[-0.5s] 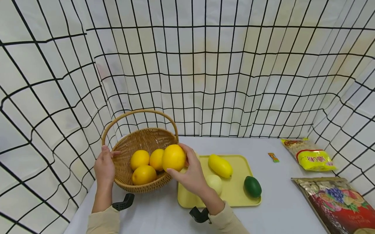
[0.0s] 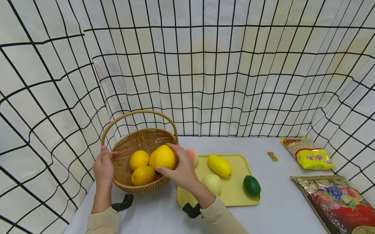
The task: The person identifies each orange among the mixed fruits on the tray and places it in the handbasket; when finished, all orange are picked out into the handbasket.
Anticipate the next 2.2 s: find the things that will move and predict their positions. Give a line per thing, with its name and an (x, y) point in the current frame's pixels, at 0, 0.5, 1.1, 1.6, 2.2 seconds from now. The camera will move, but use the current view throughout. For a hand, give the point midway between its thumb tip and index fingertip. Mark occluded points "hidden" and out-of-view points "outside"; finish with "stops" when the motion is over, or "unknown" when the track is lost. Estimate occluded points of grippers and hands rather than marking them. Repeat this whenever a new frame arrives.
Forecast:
orange: (164, 159) (160, 162) (161, 169) stops
right hand: (155, 155) (150, 160) (151, 163) (155, 165) (173, 159)

